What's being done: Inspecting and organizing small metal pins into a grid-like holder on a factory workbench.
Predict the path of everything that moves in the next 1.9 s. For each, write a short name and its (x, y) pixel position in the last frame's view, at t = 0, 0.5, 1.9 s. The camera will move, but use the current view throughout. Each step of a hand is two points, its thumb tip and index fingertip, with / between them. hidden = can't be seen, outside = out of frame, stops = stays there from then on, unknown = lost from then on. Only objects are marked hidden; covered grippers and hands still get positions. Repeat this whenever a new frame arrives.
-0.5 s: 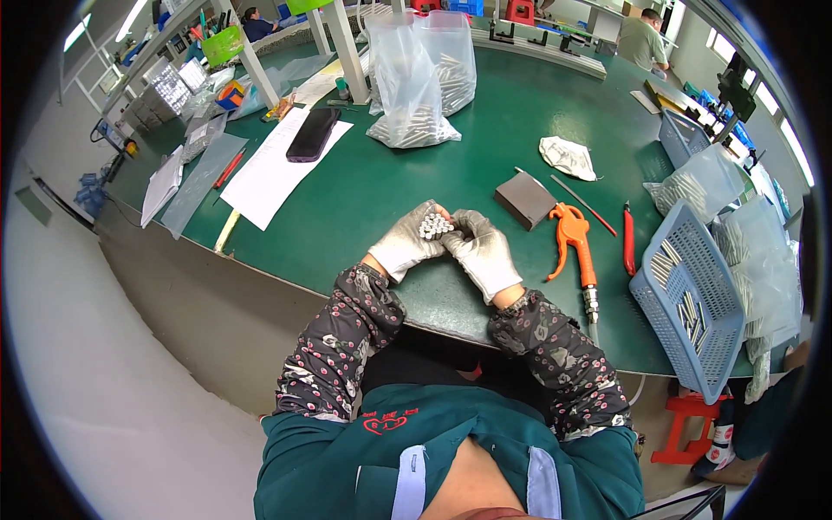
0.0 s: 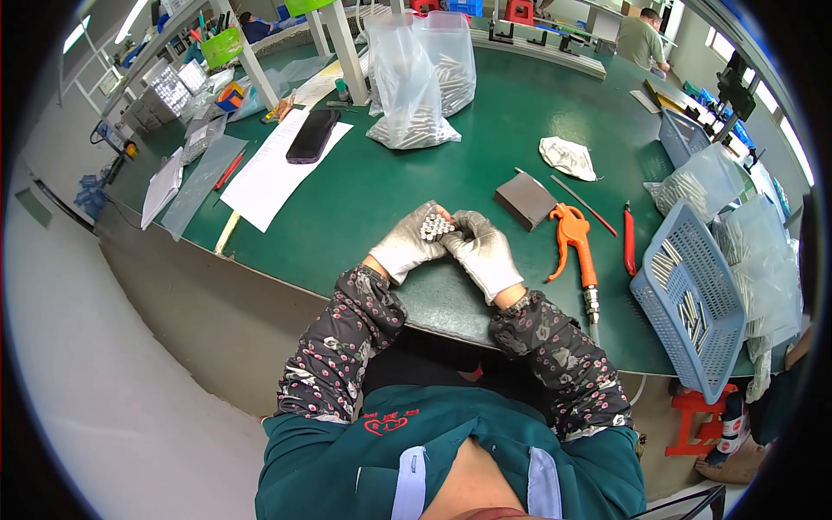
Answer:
bundle of small metal pins: (435, 226) (433, 234) (481, 222)
left hand: (453, 253)/(450, 220) (459, 248)/(458, 213) (506, 252)/(492, 197)
right hand: (445, 237)/(450, 222) (411, 244)/(434, 204) (470, 205)/(461, 201)

